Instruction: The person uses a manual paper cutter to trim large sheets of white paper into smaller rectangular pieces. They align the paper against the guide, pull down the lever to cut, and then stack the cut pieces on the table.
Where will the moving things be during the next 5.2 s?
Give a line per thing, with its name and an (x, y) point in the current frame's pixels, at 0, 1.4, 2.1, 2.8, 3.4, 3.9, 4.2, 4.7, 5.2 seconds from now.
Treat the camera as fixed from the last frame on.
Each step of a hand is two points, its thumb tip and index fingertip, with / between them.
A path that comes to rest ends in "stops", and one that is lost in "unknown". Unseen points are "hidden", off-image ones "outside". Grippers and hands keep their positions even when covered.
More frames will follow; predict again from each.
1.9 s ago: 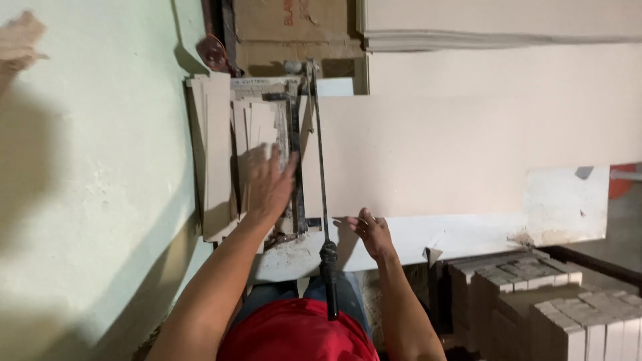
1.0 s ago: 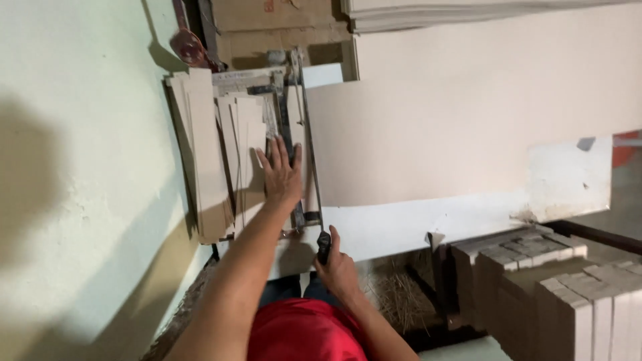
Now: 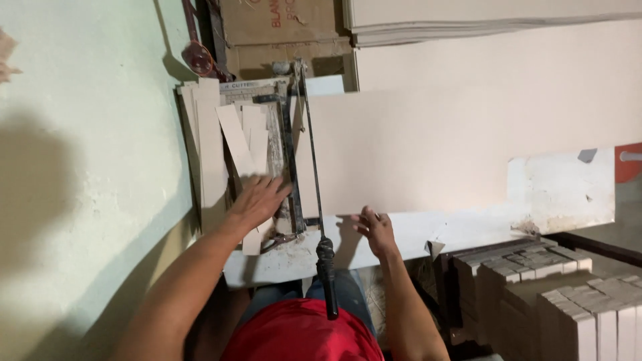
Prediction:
large off-white paper sheet: (401, 150) (410, 147) (395, 144) (398, 140) (400, 146) (547, 179) (489, 136) (457, 109) (394, 151)
narrow paper strip: hidden hidden hidden (303, 145) (240, 156) hidden hidden hidden hidden
left hand: (284, 197)/(279, 190) (288, 228)/(283, 228) (306, 201)/(298, 159) (314, 198)/(315, 190) (272, 180)/(264, 159) (254, 166)/(238, 133) (260, 175)/(238, 143) (266, 181)/(248, 147) (299, 201)/(296, 171)
right hand: (366, 205)/(366, 212) (381, 211)/(392, 217) (364, 205)/(360, 214) (318, 264)/(340, 231) (425, 193)/(419, 206) outside (535, 65)/(548, 31) (433, 171)/(439, 180) (343, 214)/(348, 220)

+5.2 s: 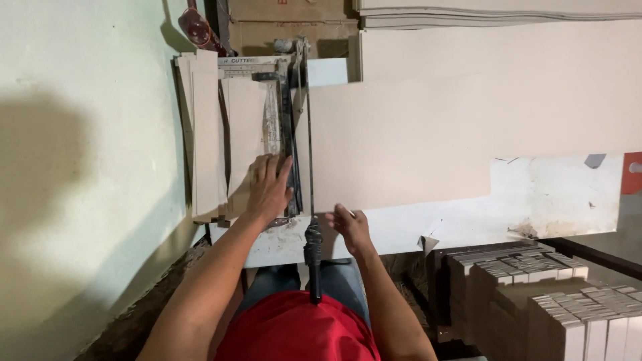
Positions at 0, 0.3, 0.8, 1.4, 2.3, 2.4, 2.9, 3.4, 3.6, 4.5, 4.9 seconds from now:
large off-white paper sheet: (393, 143) (385, 137) (382, 132) (390, 130) (381, 142) (379, 135) (387, 131) (387, 131) (391, 134) (372, 133) (380, 135)
narrow paper strip: hidden hidden hidden hidden hidden hidden (297, 131) (298, 143) (249, 143) (236, 136) (236, 136)
left hand: (292, 187)/(291, 157) (300, 184)/(299, 142) (292, 180)/(294, 137) (292, 181)/(299, 140) (294, 185)/(296, 150) (299, 185)/(293, 146) (294, 189)/(296, 139) (304, 194)/(303, 182) (269, 206)/(264, 210) (297, 189)/(296, 139) (296, 188)/(297, 140)
right hand: (337, 204)/(342, 211) (328, 194)/(325, 203) (320, 205)/(323, 206) (299, 247)/(321, 219) (353, 197)/(354, 204) (352, 192)/(351, 198) (305, 243)/(318, 220) (339, 211)/(346, 208) (380, 184)/(379, 196) (287, 253)/(319, 216) (311, 246)/(320, 217)

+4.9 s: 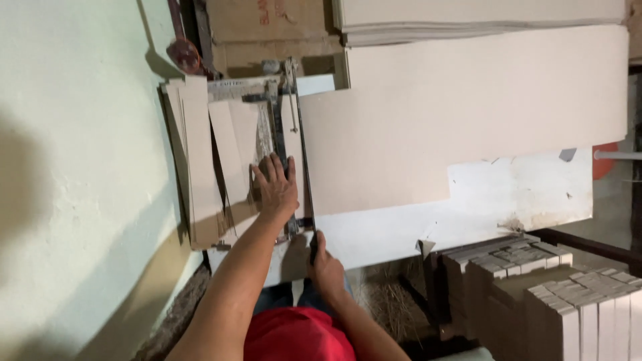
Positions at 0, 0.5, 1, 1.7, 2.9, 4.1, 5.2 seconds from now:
large off-white paper sheet: (373, 147) (373, 147) (378, 162) (359, 146) (370, 149) (353, 150) (362, 152)
narrow paper strip: (293, 148) (290, 168) (236, 161) hidden hidden hidden hidden
narrow paper strip: hidden hidden hidden hidden (288, 186) (235, 160) hidden
left hand: (294, 206)/(291, 158) (295, 217)/(296, 201) (258, 187)/(252, 155) (294, 198)/(288, 159) (308, 222)/(301, 220) (296, 209)/(287, 166) (299, 222)/(293, 220)
right hand: (313, 261)/(320, 232) (336, 239)/(332, 231) (373, 215)/(373, 222) (332, 220)/(334, 227) (349, 228)/(350, 226) (304, 274)/(326, 238) (354, 226)/(359, 220)

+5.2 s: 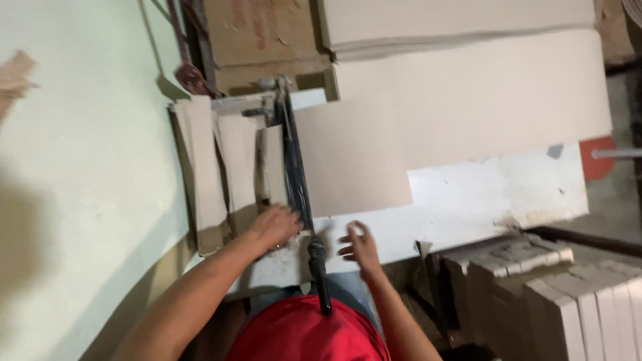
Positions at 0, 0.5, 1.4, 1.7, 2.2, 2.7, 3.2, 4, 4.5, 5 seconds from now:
large off-white paper sheet: (352, 155) (343, 168) (344, 152) (344, 152) (344, 152) (344, 169) (331, 155) (338, 155) (341, 165) (324, 155)
narrow paper strip: (275, 178) (239, 176) hidden hidden hidden hidden hidden hidden hidden hidden
narrow paper strip: hidden hidden (290, 156) (289, 157) (290, 172) (241, 177) hidden hidden hidden hidden
narrow paper strip: hidden hidden hidden hidden hidden hidden hidden (291, 160) (229, 178) (228, 176)
left hand: (299, 225)/(293, 224) (281, 213)/(285, 191) (293, 207)/(287, 162) (293, 207)/(286, 163) (302, 226)/(299, 222) (273, 228)/(270, 223) (301, 207)/(282, 169) (299, 220)/(307, 208) (263, 228)/(262, 226) (302, 207)/(286, 166)
right hand: (347, 224)/(353, 219) (350, 219)/(351, 226) (309, 259)/(319, 234) (310, 258)/(319, 233) (335, 229)/(336, 225) (358, 217)/(358, 219) (329, 216)/(335, 216) (329, 244)/(332, 229) (380, 204)/(383, 193) (364, 198)/(368, 185)

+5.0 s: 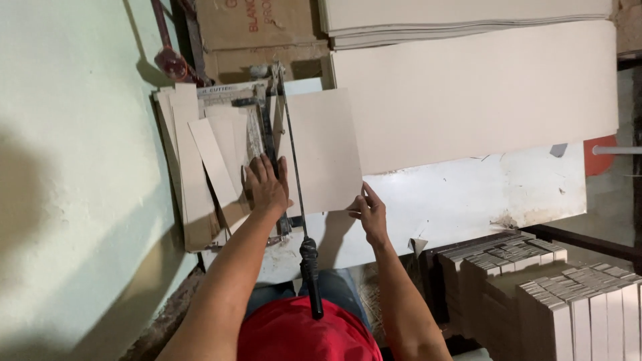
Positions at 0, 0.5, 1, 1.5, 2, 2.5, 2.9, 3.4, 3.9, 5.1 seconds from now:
narrow paper strip: hidden (281, 149) (285, 156) (233, 164) (235, 164) hidden hidden hidden hidden hidden
narrow paper strip: hidden hidden hidden hidden hidden hidden (284, 147) (288, 153) (250, 174) (232, 175)
left hand: (295, 204)/(279, 161) (284, 202)/(281, 158) (298, 209)/(294, 208) (259, 207)/(252, 184) (266, 193)/(262, 162) (292, 199)/(275, 166) (287, 200)/(281, 153) (291, 199)/(297, 177) (278, 229)/(271, 237) (254, 262)/(253, 248)
right hand: (360, 196)/(364, 182) (304, 268)/(313, 233) (316, 247)/(324, 222) (365, 195)/(368, 182) (345, 199)/(349, 185) (312, 243)/(333, 206) (307, 264)/(315, 232) (298, 270)/(321, 233) (295, 178)/(292, 179) (338, 196)/(347, 189)

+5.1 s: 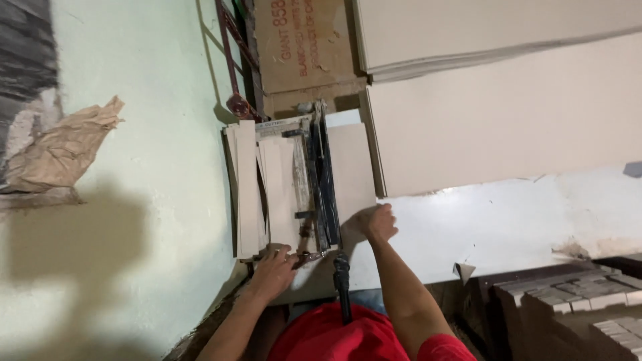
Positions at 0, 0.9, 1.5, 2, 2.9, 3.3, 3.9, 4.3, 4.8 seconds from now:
large off-white paper sheet: (352, 175) (350, 189) (339, 183) (340, 183) (350, 181) (351, 184) (337, 192) (334, 177) (347, 179)
narrow paper strip: hidden hidden hidden hidden (327, 181) (282, 193) (276, 184) stops
left hand: (295, 273)/(295, 261) (309, 242)/(310, 232) (327, 218)/(318, 188) (327, 218)/(318, 185) (330, 220)/(334, 190) (294, 236)/(296, 232) (315, 222)/(322, 205) (329, 223)/(322, 183) (330, 227)/(323, 183)
right hand: (375, 217)/(384, 211) (362, 221)/(364, 213) (355, 211)/(361, 205) (355, 227)/(367, 212) (332, 259)/(344, 243) (352, 228)/(376, 202) (352, 216)/(355, 212) (354, 211)/(354, 206) (341, 272)/(352, 250)

